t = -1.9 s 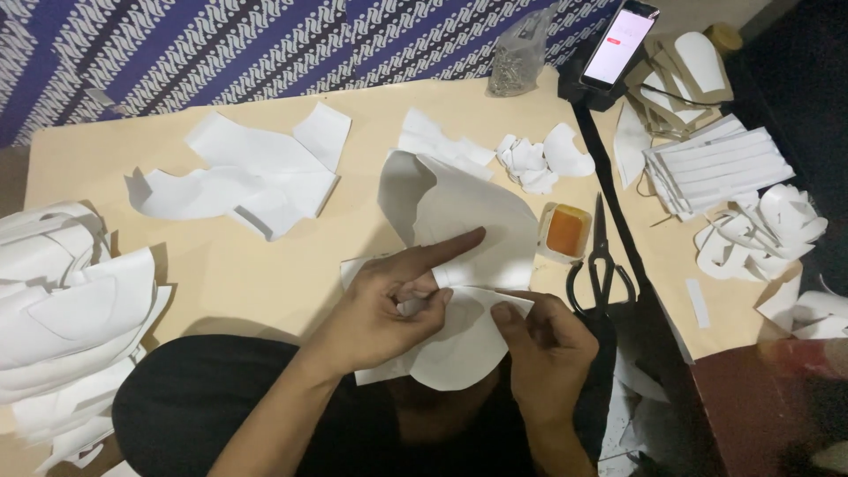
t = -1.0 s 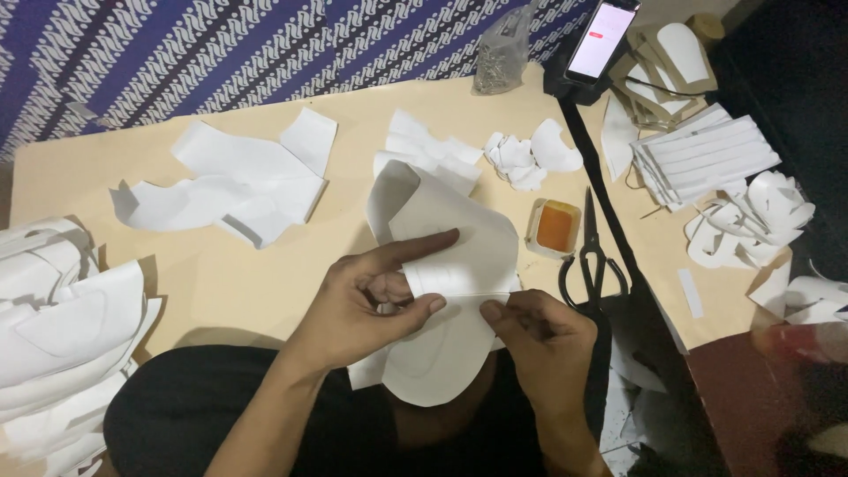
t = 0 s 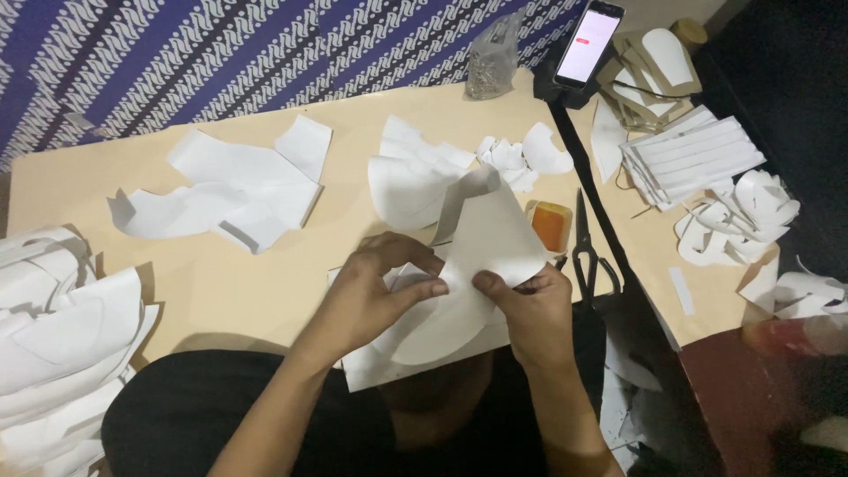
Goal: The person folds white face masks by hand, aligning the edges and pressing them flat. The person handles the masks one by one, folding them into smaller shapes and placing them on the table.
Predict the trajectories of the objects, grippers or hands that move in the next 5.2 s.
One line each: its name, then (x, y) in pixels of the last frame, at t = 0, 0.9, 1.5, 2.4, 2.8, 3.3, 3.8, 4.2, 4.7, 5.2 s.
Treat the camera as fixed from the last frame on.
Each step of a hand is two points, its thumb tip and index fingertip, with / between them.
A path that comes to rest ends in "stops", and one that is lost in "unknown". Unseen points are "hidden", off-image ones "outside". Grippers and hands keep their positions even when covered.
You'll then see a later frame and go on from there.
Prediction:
white mask-like shaped shell: (470, 265) (468, 284) (461, 336) (449, 254) (457, 269) (452, 294) (482, 317) (480, 320) (468, 298) (473, 287)
left hand: (449, 294)/(442, 269) (459, 287)/(448, 280) (418, 325)/(432, 337) (421, 280)/(427, 249) (436, 309)/(443, 254) (432, 331)/(435, 282) (466, 374)/(463, 315) (462, 363)/(465, 309) (438, 329)/(437, 306) (400, 301)/(413, 304)
right hand: (473, 274)/(486, 255) (453, 290)/(471, 279) (467, 315)/(456, 277) (480, 281)/(478, 263) (470, 302)/(473, 262) (473, 325)/(474, 284) (495, 347)/(508, 311) (489, 346)/(504, 313) (490, 324)/(503, 285) (497, 311)/(510, 270)

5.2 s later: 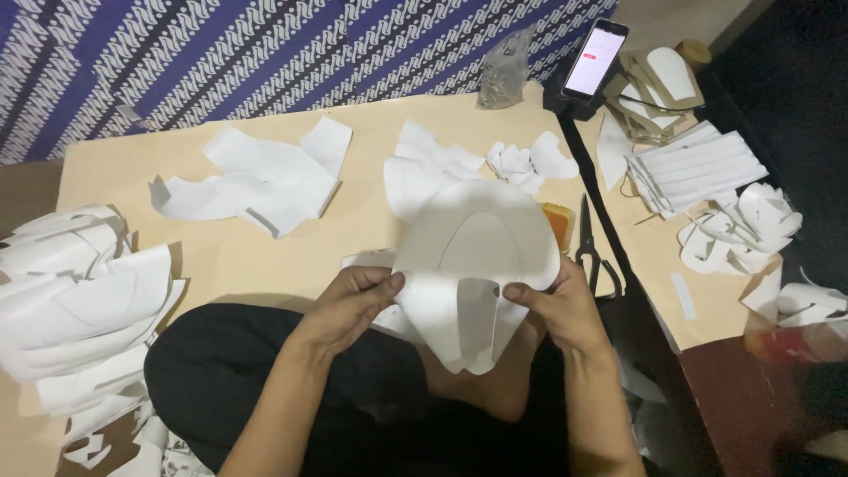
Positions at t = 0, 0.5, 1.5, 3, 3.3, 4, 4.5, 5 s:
white mask-like shaped shell: (473, 268) (452, 262) (446, 261) (428, 249) (421, 235) (499, 258) (754, 227) (739, 244)
left hand: (405, 278)/(416, 283) (415, 294)/(429, 256) (427, 274)/(430, 241) (393, 228)/(417, 234) (392, 235)/(410, 223) (421, 249)/(447, 254) (434, 267)/(450, 264) (432, 266)/(443, 260)
right hand: (494, 289)/(508, 254) (468, 278)/(485, 258) (471, 279)/(474, 249) (478, 225)/(475, 232) (495, 241)/(472, 225) (526, 260)/(538, 254) (794, 216)/(804, 220) (702, 263)/(713, 263)

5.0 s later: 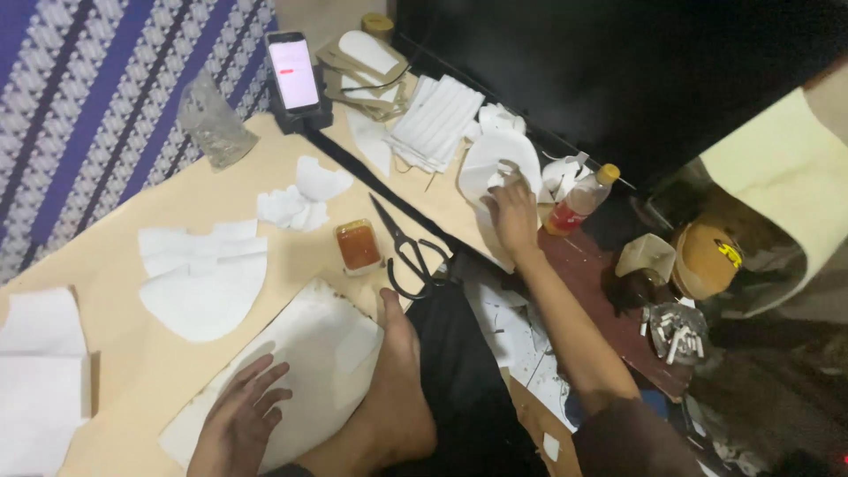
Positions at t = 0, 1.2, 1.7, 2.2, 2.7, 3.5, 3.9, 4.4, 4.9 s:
long notched white piece: (37, 395) outside (261, 373) (247, 383) (237, 392) (253, 390) (258, 381) (229, 452) (231, 463)
rounded U-shaped white piece: (203, 291) (203, 291) (203, 291) (215, 285) (154, 294) (337, 309) (371, 262) (317, 294) (320, 297)
left hand: (259, 379)/(271, 358) outside (149, 467)/(189, 440) (217, 312)/(161, 322) (140, 328)/(122, 331) (328, 350)/(287, 323) (262, 346)/(271, 338) (234, 412)/(242, 377) (234, 411)/(244, 395)
right hand: (486, 199)/(492, 194) (252, 363)/(257, 365) (308, 305)/(295, 306) (262, 383)/(258, 397) (295, 352)/(267, 406) (384, 318)/(368, 299) (393, 316)/(384, 277) (279, 366)/(307, 289) (285, 377)/(313, 309)

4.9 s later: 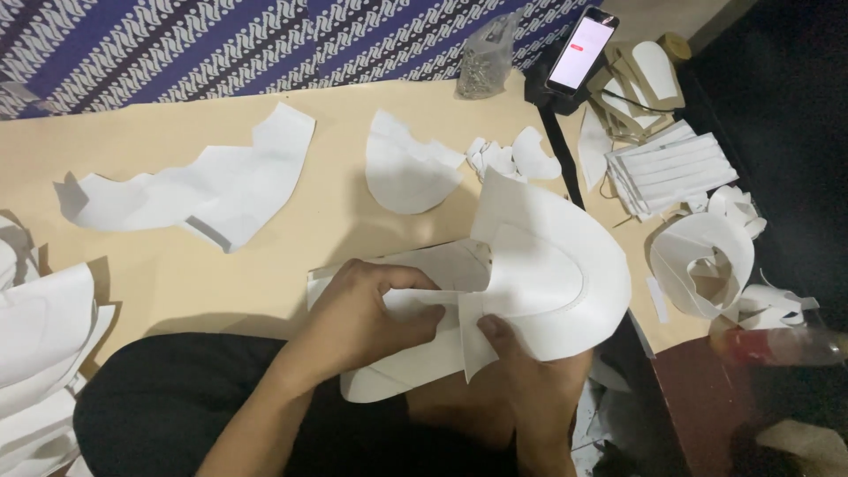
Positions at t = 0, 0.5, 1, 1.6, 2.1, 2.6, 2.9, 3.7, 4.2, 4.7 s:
long notched white piece: (404, 351) (404, 355) (415, 401) (442, 448) (444, 432) (427, 425) (422, 424) (421, 435) (422, 406) (426, 406)
rounded U-shaped white piece: (550, 272) (549, 273) (590, 313) (621, 342) (619, 338) (593, 326) (584, 323) (578, 331) (503, 311) (511, 304)
left hand: (439, 315)/(450, 307) (435, 313)/(446, 303) (456, 350)/(476, 324) (479, 402)/(494, 377) (481, 379)/(494, 356) (459, 367)/(482, 348) (457, 366)/(473, 363) (477, 387)/(481, 388) (465, 334)/(453, 349) (464, 327)/(449, 338)
right hand: (487, 317)/(531, 276) (484, 318)/(533, 283) (501, 348)/(551, 318) (538, 390)/(607, 334) (533, 381)/(608, 335) (517, 375)/(584, 326) (503, 376)/(573, 329) (496, 382)/(553, 340) (479, 359)/(497, 294) (478, 374)/(500, 301)

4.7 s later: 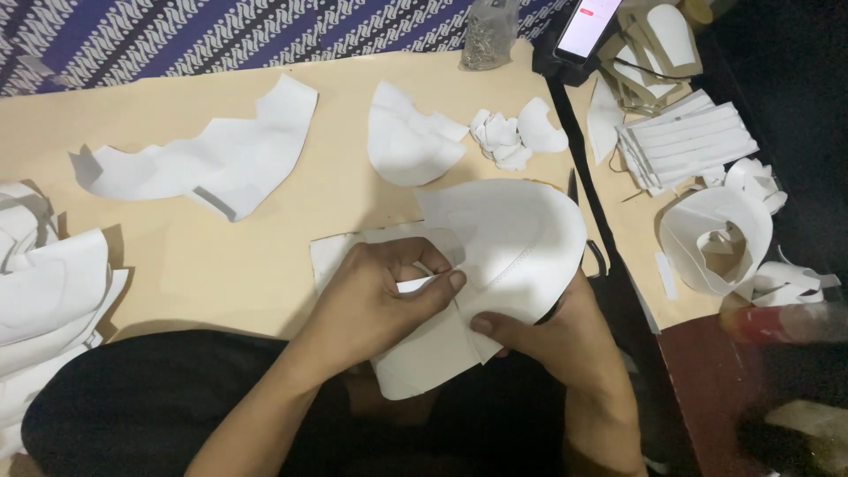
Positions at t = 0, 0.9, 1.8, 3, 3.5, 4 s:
long notched white piece: (421, 355) (414, 336) (417, 323) (391, 321) (355, 338) (409, 313)
rounded U-shaped white piece: (506, 254) (469, 242) (480, 241) (497, 354) (425, 441) (488, 385)
left hand: (458, 276)/(443, 287) (453, 286)/(445, 279) (443, 291)/(442, 293) (431, 348)/(425, 310) (390, 259)/(376, 244) (390, 273)/(437, 298)
right hand: (474, 327)/(498, 258) (462, 313)/(481, 259) (451, 305)/(467, 280) (492, 333)/(489, 316) (435, 441)/(412, 427) (478, 337)/(463, 321)

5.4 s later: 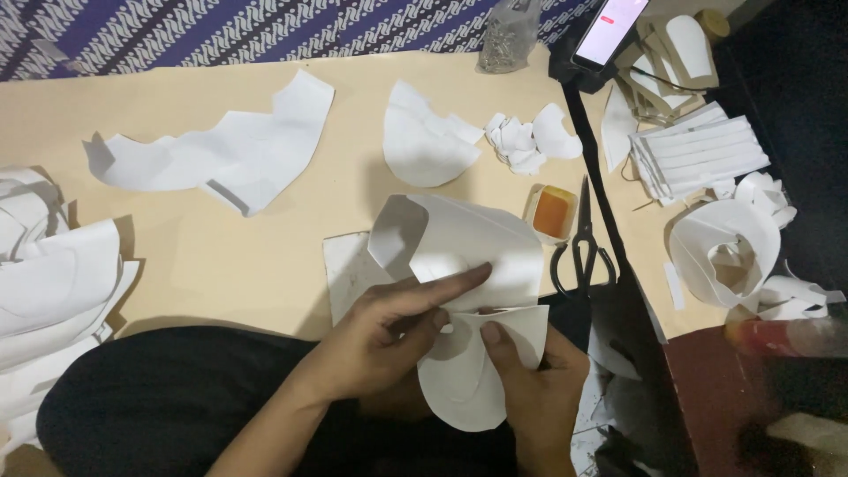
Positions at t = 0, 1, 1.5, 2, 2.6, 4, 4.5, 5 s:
long notched white piece: (457, 245) (454, 240) (455, 244) (457, 250) (477, 266) (569, 310) (439, 377) (453, 331)
rounded U-shaped white piece: (470, 371) (459, 364) (444, 371) (437, 373) (416, 357) (456, 338) (462, 215) (479, 228)
left hand: (444, 315)/(483, 271) (440, 328)/(484, 273) (448, 325)/(478, 274) (443, 331)/(475, 283) (449, 304)/(450, 223) (431, 243)/(417, 323) (434, 266)/(463, 260) (430, 292)/(432, 271)
right hand: (488, 328)/(491, 310) (493, 332)/(495, 324) (489, 340)/(497, 343) (481, 339)/(489, 324) (470, 319)/(476, 290) (587, 351)/(564, 275) (565, 358)/(530, 324) (507, 293)/(510, 265)

